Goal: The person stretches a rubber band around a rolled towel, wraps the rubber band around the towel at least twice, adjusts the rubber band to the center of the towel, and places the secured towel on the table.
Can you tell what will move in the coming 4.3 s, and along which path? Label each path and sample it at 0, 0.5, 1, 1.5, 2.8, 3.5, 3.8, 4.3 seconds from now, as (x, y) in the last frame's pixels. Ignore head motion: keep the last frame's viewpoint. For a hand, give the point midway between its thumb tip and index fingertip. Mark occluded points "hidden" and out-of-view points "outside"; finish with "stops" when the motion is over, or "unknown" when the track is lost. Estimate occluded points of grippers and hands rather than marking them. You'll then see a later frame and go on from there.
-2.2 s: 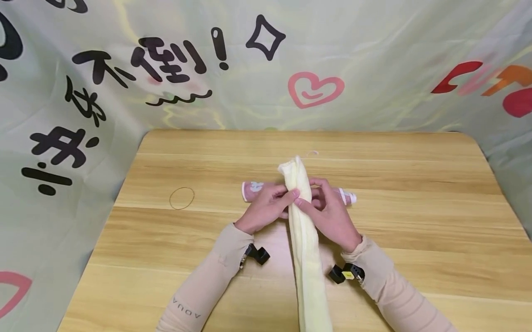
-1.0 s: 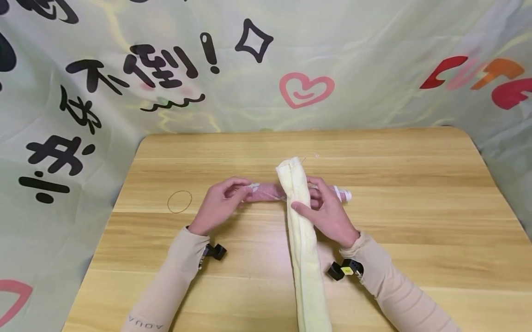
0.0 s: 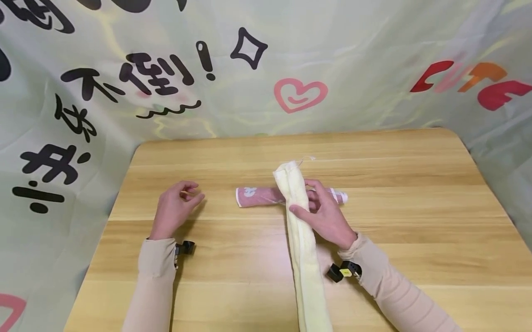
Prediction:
thin orange rubber band: (179, 207) (182, 206) (183, 204) hidden (221, 188) (243, 191) (249, 192) hidden
left hand: (203, 191) (185, 202) (188, 209) (191, 204) (231, 174) (264, 179) (270, 180) (278, 185)

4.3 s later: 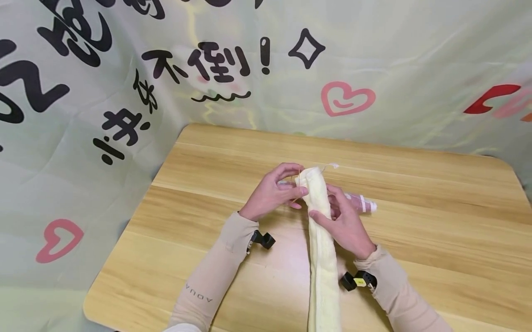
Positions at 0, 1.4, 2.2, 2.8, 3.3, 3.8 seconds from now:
thin orange rubber band: hidden hidden (307, 201) (306, 205) (303, 211) (304, 215)
left hand: (310, 180) (314, 186) (316, 196) (311, 192) (304, 180) (309, 182)
right hand: (319, 200) (313, 198) (321, 205) (323, 210) (319, 215) (316, 219)

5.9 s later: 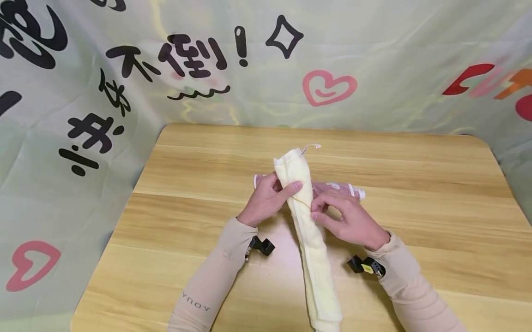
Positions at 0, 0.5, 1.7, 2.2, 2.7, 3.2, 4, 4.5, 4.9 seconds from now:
thin orange rubber band: (302, 203) (294, 212) (305, 212) (303, 213) (307, 220) (304, 219) (307, 221) (310, 209) (312, 211)
left hand: (306, 179) (307, 179) (310, 179) (305, 177) (307, 177) (309, 178) (316, 185) (317, 188) (317, 190)
right hand: (318, 217) (300, 221) (319, 210) (322, 218) (328, 231) (317, 234) (318, 214) (324, 203) (331, 202)

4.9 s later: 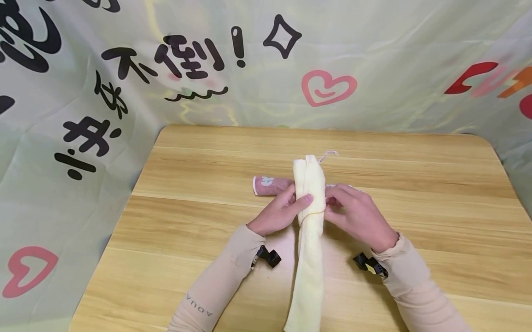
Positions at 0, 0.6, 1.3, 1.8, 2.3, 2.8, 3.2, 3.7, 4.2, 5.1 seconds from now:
thin orange rubber band: (312, 214) (316, 209) (313, 208) (329, 194) (326, 192) stops
left hand: (317, 192) (322, 200) (336, 211) (332, 212) (329, 200) (322, 197) (323, 198) (323, 192) (317, 192) (315, 194)
right hand: (331, 205) (331, 196) (333, 210) (350, 190) (345, 192) (344, 204) (338, 204) (336, 210) (345, 205) (330, 202)

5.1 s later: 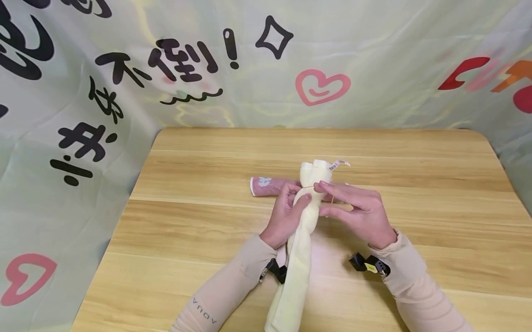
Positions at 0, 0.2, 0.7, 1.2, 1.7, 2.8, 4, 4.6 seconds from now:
thin orange rubber band: (320, 191) (321, 191) (325, 189) (325, 192) (320, 193) (332, 196) (331, 208) (331, 216)
left hand: (312, 193) (310, 192) (313, 194) (310, 194) (310, 194) (323, 197) (333, 216) (336, 209)
right hand: (326, 201) (326, 203) (329, 195) (338, 183) (344, 177) (337, 179) (332, 185) (328, 205)

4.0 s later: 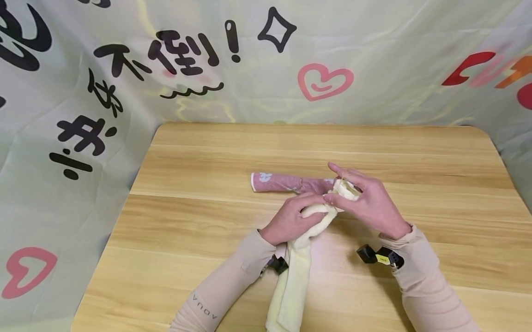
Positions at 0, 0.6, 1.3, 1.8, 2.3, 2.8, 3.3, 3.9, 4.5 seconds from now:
thin orange rubber band: (332, 204) (332, 212) (329, 209) (334, 214) (331, 213) (329, 207) (317, 187) (319, 192) (312, 191)
left hand: (334, 211) (337, 205) (330, 210) (334, 213) (329, 217) (328, 207) (318, 188) (320, 193) (314, 191)
right hand: (333, 181) (330, 201) (333, 195) (335, 183) (338, 183) (343, 172) (338, 188) (336, 197) (332, 209)

